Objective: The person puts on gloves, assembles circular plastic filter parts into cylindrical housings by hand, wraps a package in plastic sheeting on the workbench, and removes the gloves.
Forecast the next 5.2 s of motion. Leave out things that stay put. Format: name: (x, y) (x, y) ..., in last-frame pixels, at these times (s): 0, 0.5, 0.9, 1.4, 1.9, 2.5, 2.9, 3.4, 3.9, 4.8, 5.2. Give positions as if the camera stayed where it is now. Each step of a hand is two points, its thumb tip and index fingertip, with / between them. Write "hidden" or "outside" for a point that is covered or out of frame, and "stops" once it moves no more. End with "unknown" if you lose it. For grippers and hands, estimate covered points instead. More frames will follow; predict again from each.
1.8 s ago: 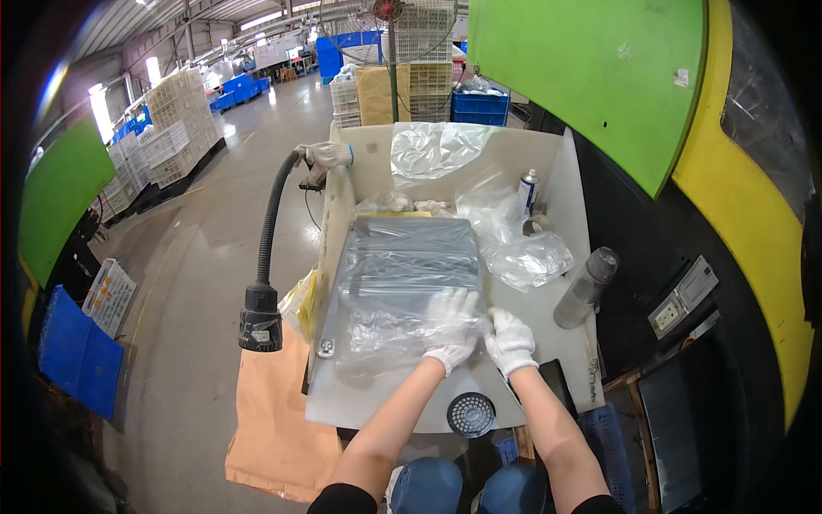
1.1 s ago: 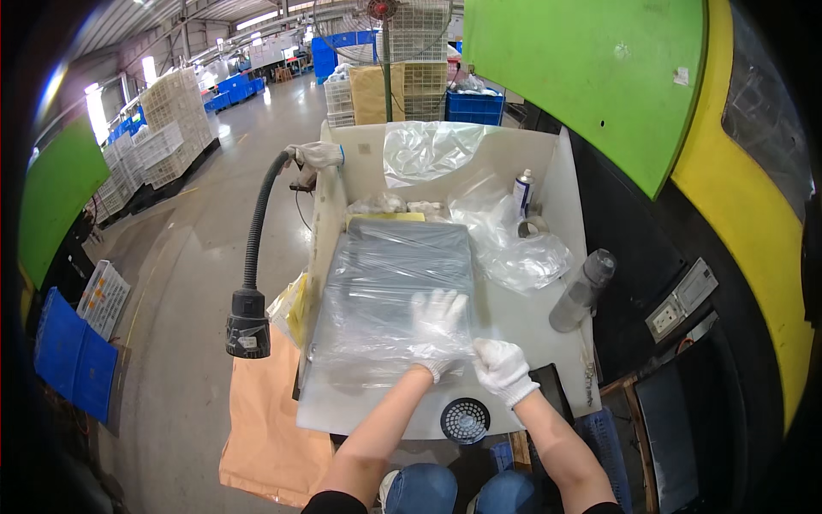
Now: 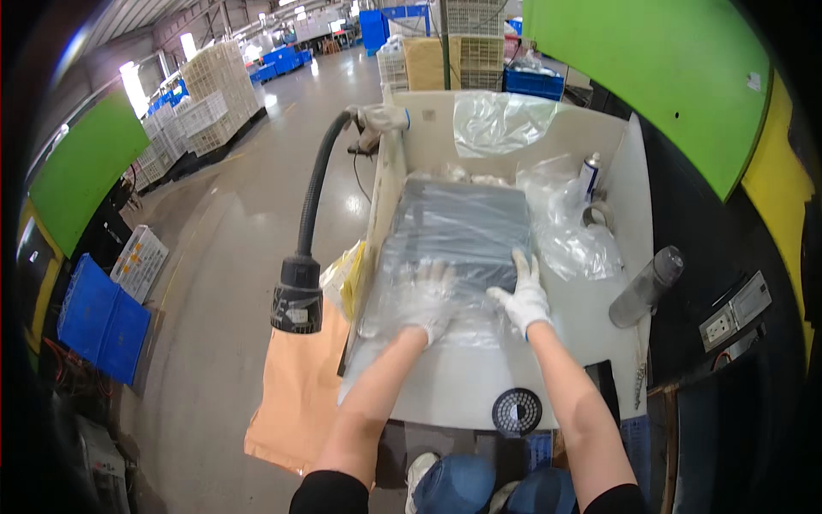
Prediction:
white knit glove with blue cuff: hidden hidden hidden hidden hidden (413, 481) (344, 393) (358, 443) (380, 456) (404, 488) (396, 494)
left hand: (470, 304)/(451, 263) (413, 317)/(411, 292) (402, 312)/(407, 317) (384, 362)/(415, 344) (382, 419)/(401, 435) (370, 402)/(381, 418) (285, 382)/(303, 386) (295, 413)/(314, 421) (313, 429)/(334, 427) (363, 467)/(378, 452) (355, 467)/(370, 463)
right hand: (493, 294)/(518, 252) (430, 332)/(431, 325) (448, 293)/(445, 288) (424, 395)/(422, 362) (396, 496)/(391, 460) (378, 512)/(378, 466) outside outside/(405, 504) (410, 490)/(413, 484) (429, 468)/(422, 453) (425, 469)/(419, 456)

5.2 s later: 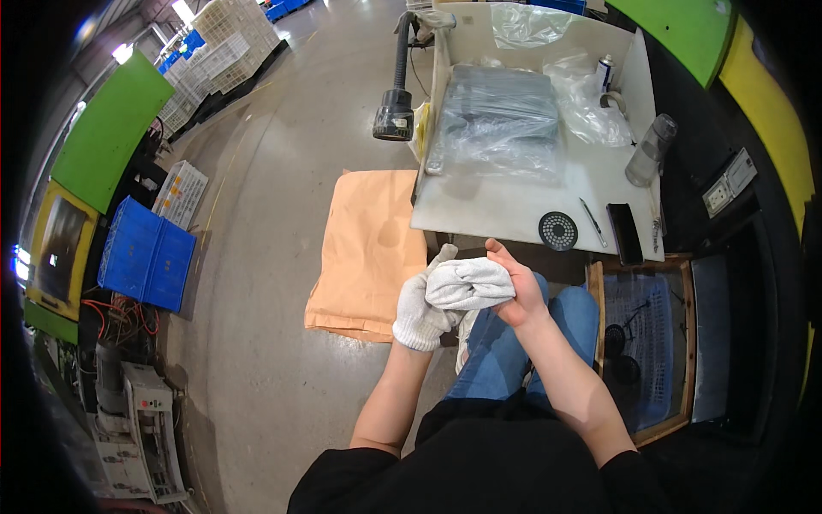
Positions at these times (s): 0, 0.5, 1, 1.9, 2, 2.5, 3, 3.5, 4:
white knit glove with blue cuff: (470, 284) (467, 285) (469, 292) (479, 296) (478, 298) (457, 302) (475, 307) (470, 305) (469, 314)
left hand: (434, 260)/(449, 249) (431, 262)/(449, 246) (439, 279)/(451, 238) (437, 289)/(457, 239) (445, 294)/(456, 239) (433, 290)/(433, 245) (446, 298)/(441, 243) (447, 300)/(440, 247) (445, 309)/(440, 251)
right hand: (493, 254)/(488, 241) (490, 256)/(475, 244) (503, 256)/(483, 238) (508, 263)/(493, 226) (507, 265)/(490, 226) (474, 306)/(460, 260) (511, 299)/(475, 260) (481, 280)/(468, 265) (489, 285)/(474, 263)

